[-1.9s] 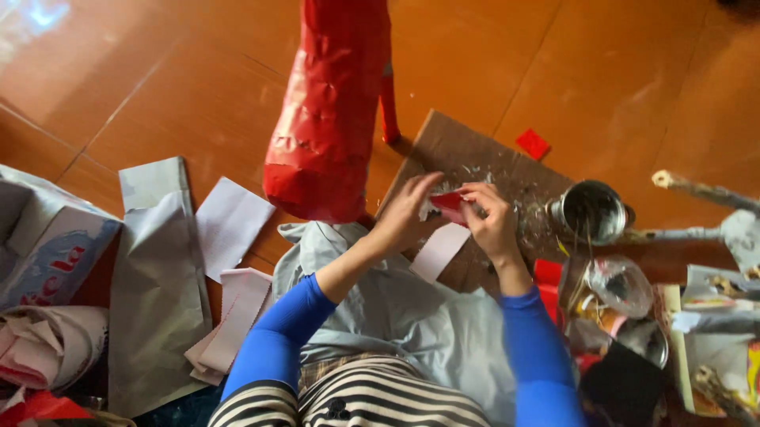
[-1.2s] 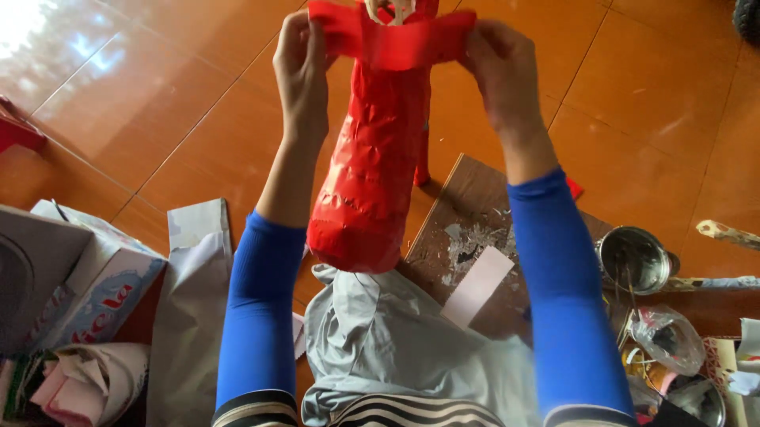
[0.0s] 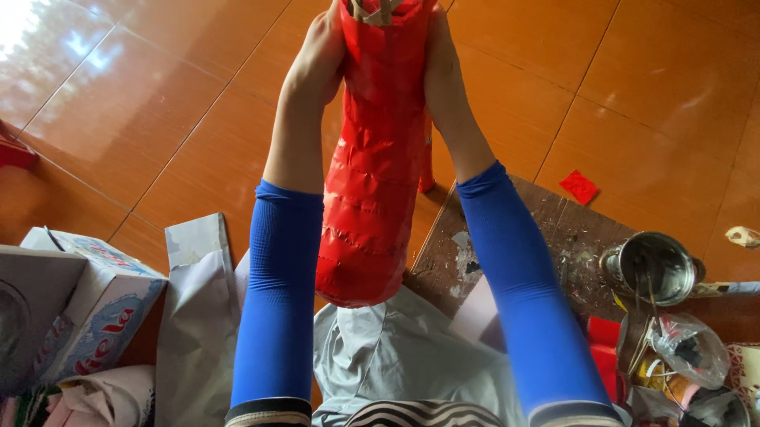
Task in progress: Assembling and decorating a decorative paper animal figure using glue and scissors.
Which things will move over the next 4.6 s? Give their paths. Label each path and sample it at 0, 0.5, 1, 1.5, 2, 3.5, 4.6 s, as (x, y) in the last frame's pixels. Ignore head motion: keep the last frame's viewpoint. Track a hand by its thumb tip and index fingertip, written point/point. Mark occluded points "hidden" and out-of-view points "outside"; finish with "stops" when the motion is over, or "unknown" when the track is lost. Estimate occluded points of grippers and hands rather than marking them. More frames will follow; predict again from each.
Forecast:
red paper strip with white back: (385, 45) (393, 25) hidden hidden hidden hidden hidden
red paper strip with white back: hidden hidden hidden (651, 303) (645, 311) (593, 261) (469, 256)
thin glue applicator stick: hidden hidden hidden hidden hidden (630, 262) (469, 250)
left hand: outside/(378, 4) (322, 1)/outside (334, 12)/(360, 17) (356, 164)/(386, 150) (456, 298)/(463, 293) (474, 265)/(473, 239) (450, 270)/(453, 269)
right hand: (439, 21)/(425, 1) (433, 47)/(454, 9) (458, 51)/(449, 26) (471, 233)/(467, 221) (595, 323)/(628, 322) (621, 280)/(631, 272) (487, 283)/(479, 265)

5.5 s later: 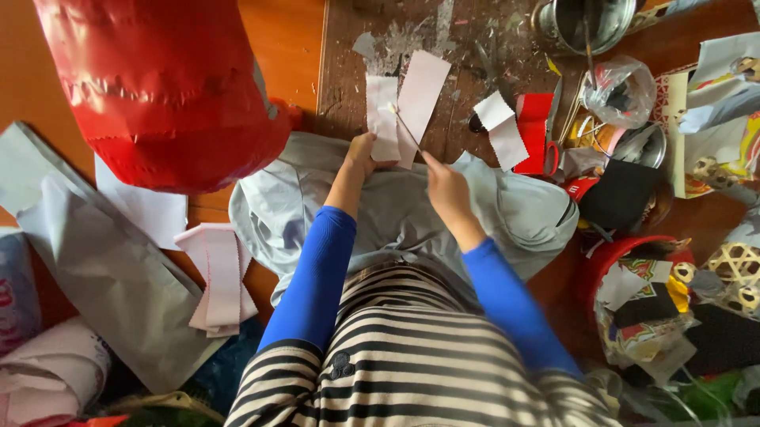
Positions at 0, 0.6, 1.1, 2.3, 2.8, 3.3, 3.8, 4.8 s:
red paper strip with white back: (382, 116) (392, 118) (425, 145) hidden hidden hidden hidden hidden
red paper strip with white back: (501, 128) (501, 128) (501, 128) (501, 128) hidden hidden hidden (526, 112)
thin glue applicator stick: (407, 132) (406, 108) (581, 25) hidden hidden hidden hidden hidden
left hand: (376, 132)/(384, 130) (379, 132)/(390, 128) (385, 120)/(398, 113) outside outside outside outside (348, 164)/(363, 145)
right hand: (429, 169)/(424, 152) (422, 147)/(418, 125) (565, 73)/(571, 68) outside unknown

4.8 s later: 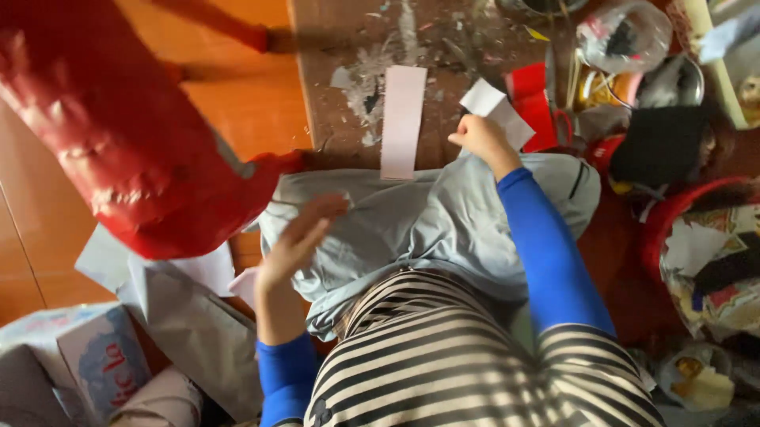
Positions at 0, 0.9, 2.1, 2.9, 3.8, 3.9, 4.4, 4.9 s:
red paper strip with white back: (496, 113) (401, 125) (358, 150) (362, 143) (361, 142) (360, 142) (360, 143) (364, 137)
thin glue applicator stick: hidden hidden (482, 24) (365, 166) (351, 138) (343, 137) (373, 134) (473, 47)
left hand: (326, 223)/(337, 200) (420, 180)/(417, 146) (359, 160)/(365, 155) (360, 160)/(367, 154) (356, 159)/(367, 153) (356, 157)/(366, 151) (358, 157)/(368, 150) (363, 150)/(373, 143)
right hand: (449, 139)/(456, 135) (415, 168)/(418, 163) (493, 69)/(481, 72) (398, 188)/(384, 175) (379, 161)/(368, 147) (372, 159)/(361, 148) (399, 156)/(387, 145) (482, 54)/(481, 42)

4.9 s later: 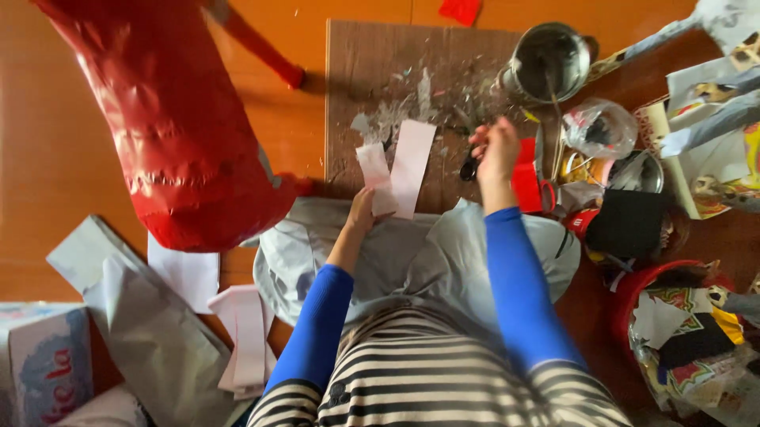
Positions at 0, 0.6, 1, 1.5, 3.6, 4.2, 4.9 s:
red paper horse figure: (172, 125) (172, 125) (172, 125) (172, 125) (172, 125) (177, 107) (96, 38)
red paper strip with white back: (375, 176) (380, 191) (310, 166) outside hidden hidden hidden
left hand: (374, 188)/(384, 183) (387, 206)/(385, 187) (282, 179)/(273, 163) outside outside (285, 231)/(295, 215) (186, 160)/(160, 150)
right hand: (496, 123)/(497, 114) (388, 196)/(378, 190) (308, 165)/(302, 152) outside outside (221, 62)/(211, 52) (233, 142)/(232, 140)

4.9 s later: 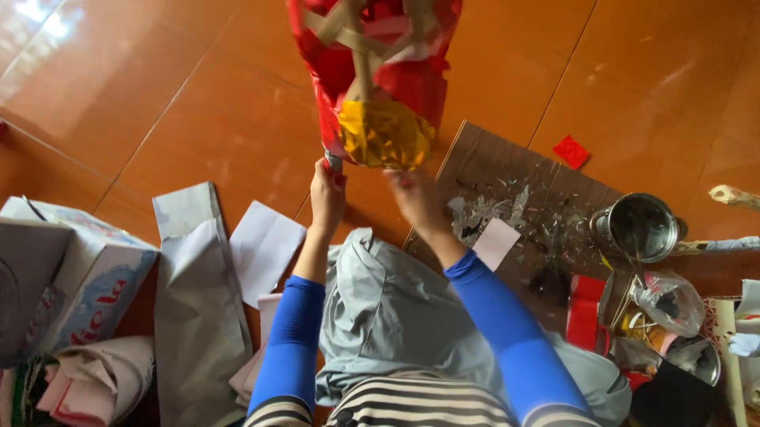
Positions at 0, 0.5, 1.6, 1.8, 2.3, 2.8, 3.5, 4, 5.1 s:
red paper horse figure: (380, 77) (375, 94) (377, 58) stops
red paper strip with white back: (585, 312) (585, 312) (499, 231) (500, 235) (492, 242) (485, 240) (460, 234) (454, 225) (456, 233)
thin glue applicator stick: hidden hidden hidden hidden (660, 245) (622, 241) (481, 229) (473, 276) (479, 223)
left hand: (341, 173)/(330, 157) (349, 174)/(333, 157) (465, 254)/(467, 263) (458, 258)/(463, 257) (451, 274)/(459, 265) (455, 250)/(462, 258) (445, 254)/(452, 255) stops
right hand: (391, 177)/(389, 175) (407, 161)/(412, 146) (473, 278)/(471, 276) (512, 277)/(519, 278) (642, 256)/(645, 257) (608, 267)/(607, 269) (496, 257)/(490, 240) (487, 306)/(481, 292) (480, 252)/(478, 233)

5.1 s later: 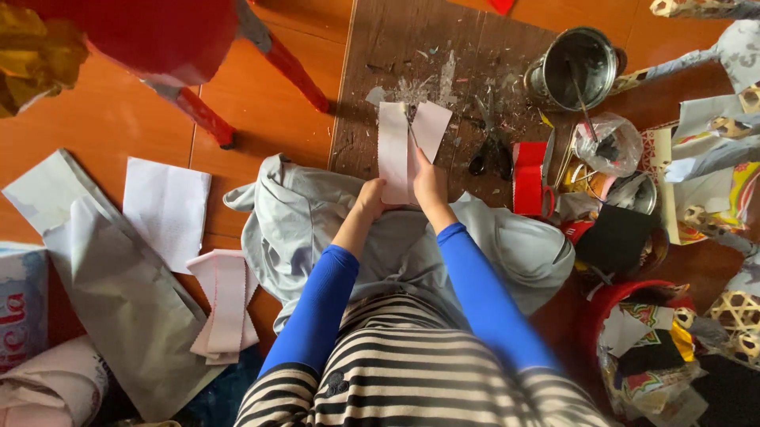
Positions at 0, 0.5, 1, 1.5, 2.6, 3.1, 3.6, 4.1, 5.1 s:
red paper strip with white back: (394, 152) (385, 158) (397, 157) (343, 193) hidden hidden hidden hidden hidden
red paper strip with white back: (528, 178) (528, 178) (528, 178) (528, 178) (528, 178) (528, 178) (528, 178) (528, 178) (531, 155)
thin glue applicator stick: (414, 136) (557, 101) hidden hidden hidden hidden hidden hidden hidden
left hand: (387, 178)/(397, 177) (379, 171)/(392, 170) (376, 152)/(394, 161) (348, 184)/(328, 153) outside outside outside (17, 13)/outside (377, 158)/(387, 158)
right hand: (421, 170)/(416, 148) (542, 123)/(547, 115) (406, 171)/(405, 167) (363, 188)/(359, 186) outside outside outside outside (534, 174)/(547, 170)

